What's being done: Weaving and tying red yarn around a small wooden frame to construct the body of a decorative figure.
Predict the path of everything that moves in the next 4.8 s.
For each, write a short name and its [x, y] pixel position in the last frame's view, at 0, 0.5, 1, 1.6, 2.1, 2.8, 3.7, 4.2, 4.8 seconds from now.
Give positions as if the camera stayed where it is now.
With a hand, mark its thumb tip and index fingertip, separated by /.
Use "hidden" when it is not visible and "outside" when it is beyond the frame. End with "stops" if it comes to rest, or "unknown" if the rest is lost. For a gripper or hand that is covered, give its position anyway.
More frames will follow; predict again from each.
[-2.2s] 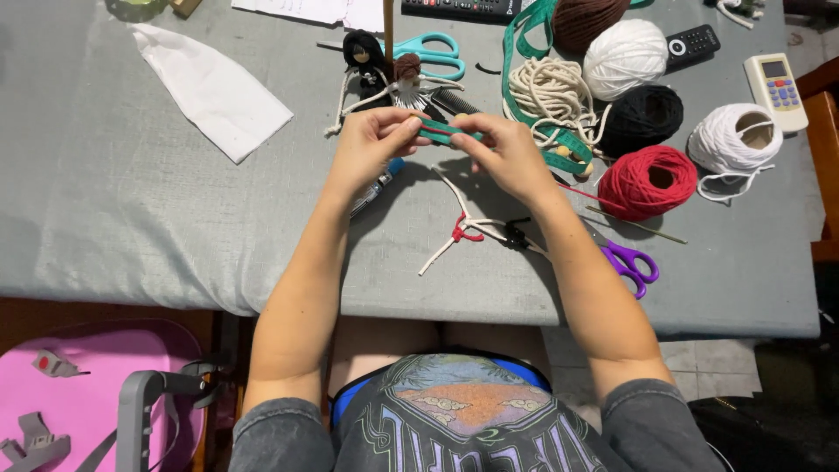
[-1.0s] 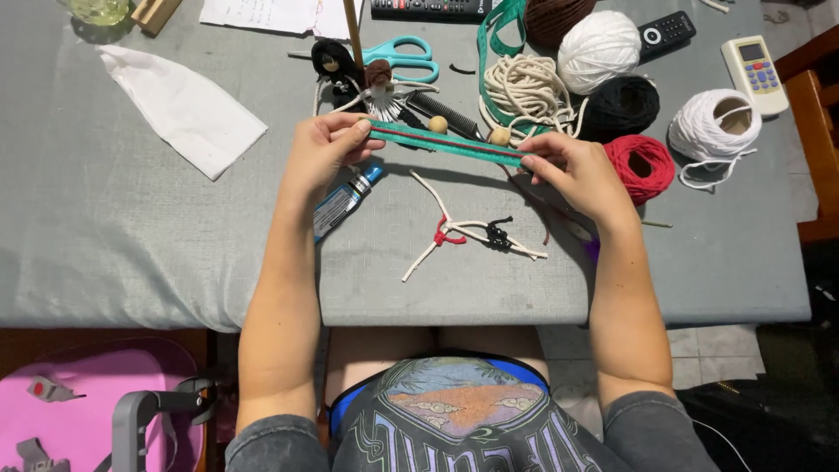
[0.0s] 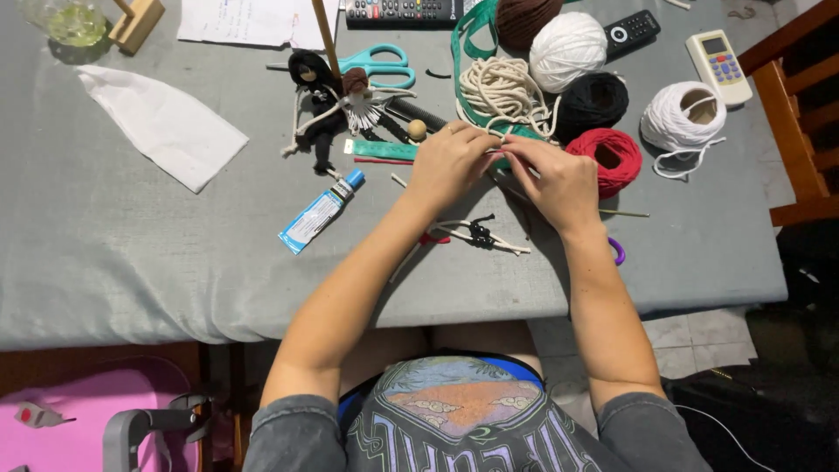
purple-handled scissors: [615, 250] [615, 250] [593, 253] [577, 279] [514, 233] [589, 255] [558, 280] stops
piece of red yarn: [400, 161] [390, 161] [390, 162] [392, 161] [393, 162] [442, 175] [434, 184] [437, 182] [410, 209]
left hand: [497, 154]/[498, 142] [493, 158]/[488, 154] [491, 163]/[488, 171] [490, 166]/[493, 169] [492, 172]/[493, 176] [441, 174]/[434, 188] [433, 186]/[434, 185] [429, 191]/[434, 188] [388, 209]/[390, 200]
right hand: [509, 152]/[505, 151] [552, 186]/[551, 179] [609, 266]/[602, 240] [553, 303]/[559, 298] [495, 216]/[496, 244] [577, 243]/[576, 229] [430, 193]/[428, 165] [444, 177]/[442, 172] [434, 214]/[433, 209]

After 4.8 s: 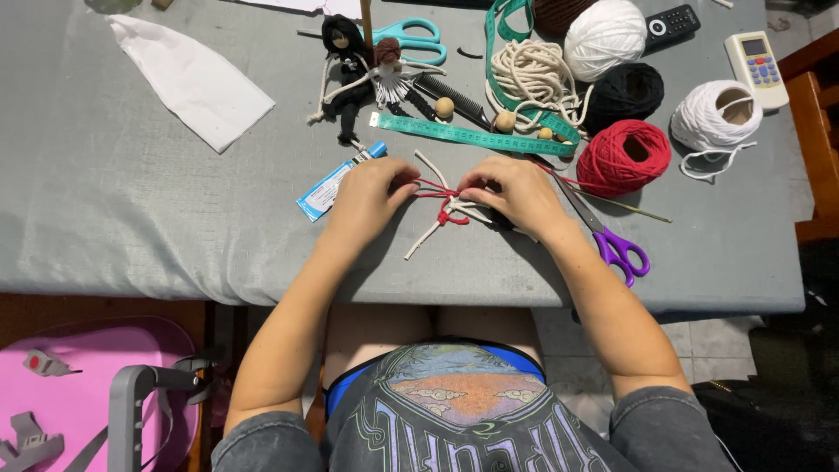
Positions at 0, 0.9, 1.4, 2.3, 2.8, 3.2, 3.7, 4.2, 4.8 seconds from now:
piece of red yarn: [437, 189] [431, 184] [434, 144] [454, 180] [468, 183] [471, 184] [467, 172] stops
left hand: [413, 187]/[416, 178] [405, 188]/[402, 188] [408, 145]/[404, 142] [430, 179]/[432, 168] [448, 152]/[443, 145] [446, 143]/[447, 146] [452, 140]/[452, 144] [467, 170]/[464, 158] [477, 166]/[473, 173]
right hand: [461, 195]/[460, 190] [453, 178]/[453, 170] [463, 136]/[460, 133] [483, 174]/[483, 170] [500, 189]/[499, 183] [490, 187]/[485, 169] [481, 177]/[483, 169] [475, 177]/[472, 168] [484, 171]/[482, 164]

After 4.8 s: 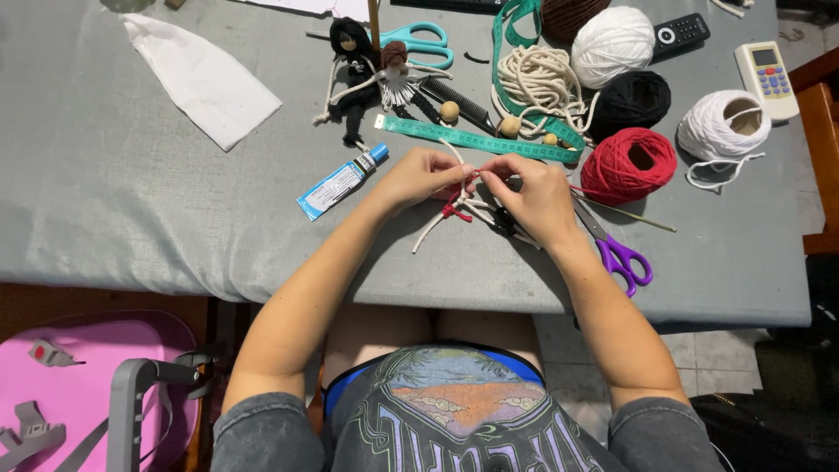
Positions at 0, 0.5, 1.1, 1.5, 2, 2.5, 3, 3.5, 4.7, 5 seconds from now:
left hand: [478, 170]/[475, 176] [479, 168]/[473, 169] [475, 169]/[473, 163] [473, 170]/[469, 164] [475, 169]/[472, 158] [473, 173]/[468, 158] [474, 174]/[469, 163] [464, 179]/[469, 168] [461, 150]/[448, 175] [457, 177]/[455, 165]
right hand: [485, 175]/[483, 167] [482, 174]/[481, 171] [474, 196]/[478, 182] [473, 188]/[479, 174] [472, 186]/[472, 177] [468, 178]/[467, 169] [470, 183]/[476, 168] [470, 179]/[492, 159] [472, 178]/[486, 160] [468, 184]/[475, 160]

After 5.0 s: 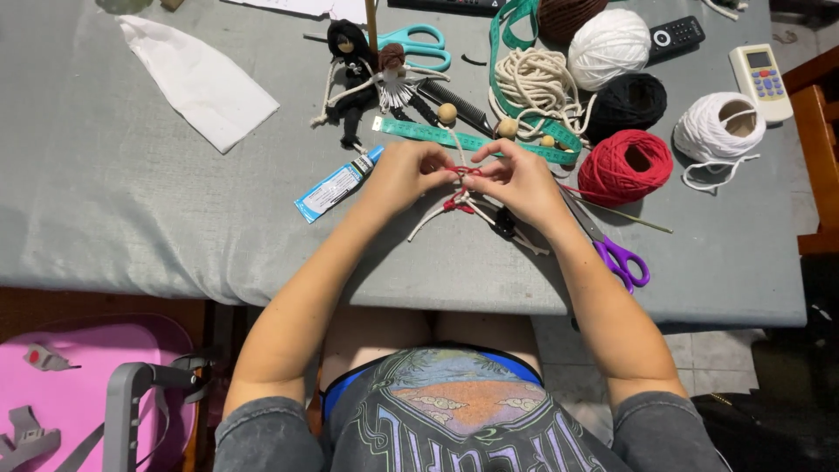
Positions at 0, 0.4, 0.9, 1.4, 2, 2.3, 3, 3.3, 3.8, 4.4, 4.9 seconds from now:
left hand: [455, 179]/[453, 167] [441, 174]/[444, 168] [438, 175]/[434, 175] [441, 176]/[439, 173] [440, 180]/[436, 174] [437, 184]/[431, 176] [432, 191]/[425, 182] [430, 191]/[424, 182] [430, 182]/[427, 174] [448, 179]/[444, 168] [447, 171]/[445, 166]
right hand: [466, 186]/[473, 162] [479, 168]/[478, 162] [487, 165]/[489, 160] [485, 169]/[482, 158] [466, 179]/[460, 172] [465, 179]/[458, 169] [483, 173]/[492, 169] [492, 176]/[502, 170] [499, 176]/[509, 171] [469, 175]/[466, 168] [485, 172]/[491, 167]

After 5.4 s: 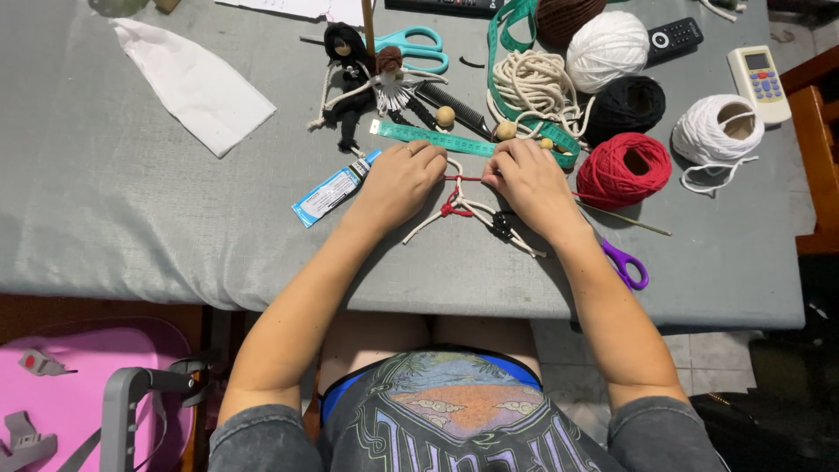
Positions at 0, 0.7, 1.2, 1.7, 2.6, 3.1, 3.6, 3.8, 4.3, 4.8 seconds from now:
piece of red yarn: [460, 178] [451, 175] [453, 177] [453, 177] [471, 171] [470, 169] [473, 163] stops
white cord figure with red and black knots: [463, 203] [463, 199] [464, 202] [464, 202] [470, 195] [470, 196] [470, 192] [470, 191] stops
left hand: [445, 169]/[439, 166] [439, 173]/[436, 158] [566, 434]/[600, 418] [573, 391]/[594, 370] [476, 184]/[471, 176] [470, 170]/[478, 169] [473, 165]/[469, 161] [472, 161]/[467, 158] [468, 151]/[467, 153] [470, 162]/[469, 160]
right hand: [490, 177]/[498, 174] [461, 162]/[469, 162] [494, 141]/[500, 153] [477, 152]/[486, 153] [467, 155]/[472, 148] [473, 177]/[475, 160] [473, 175]/[477, 164] [471, 174]/[473, 159] [480, 177]/[475, 163] [490, 168]/[488, 164]

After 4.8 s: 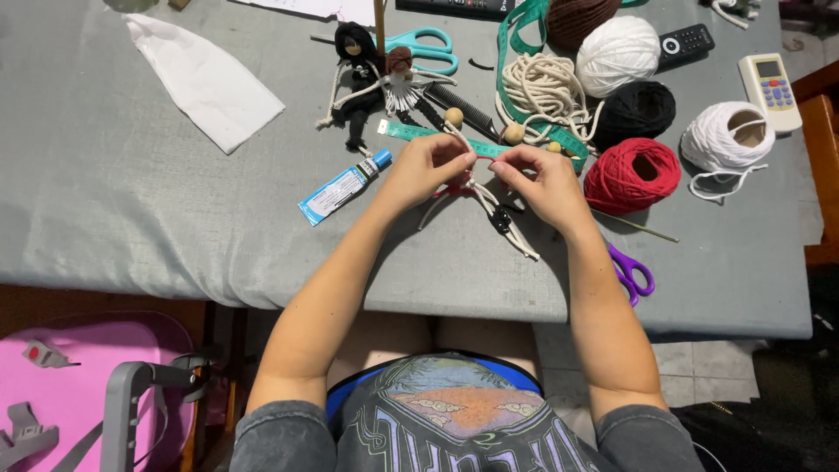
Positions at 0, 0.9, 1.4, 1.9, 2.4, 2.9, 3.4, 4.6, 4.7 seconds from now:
left hand: [476, 161]/[474, 159] [477, 162]/[475, 151] [472, 161]/[474, 154] [470, 170]/[470, 168] [466, 177]/[469, 171] [467, 172]/[455, 158] [467, 167]/[469, 159] [465, 148]/[467, 140] [466, 148]/[468, 141]
right hand: [495, 168]/[494, 163] [473, 172]/[484, 164] [467, 172]/[479, 163] [468, 169]/[481, 158] [466, 172]/[477, 158] [466, 174]/[472, 159] [470, 168]/[475, 155] [484, 151]/[484, 143] [484, 153]/[483, 144]

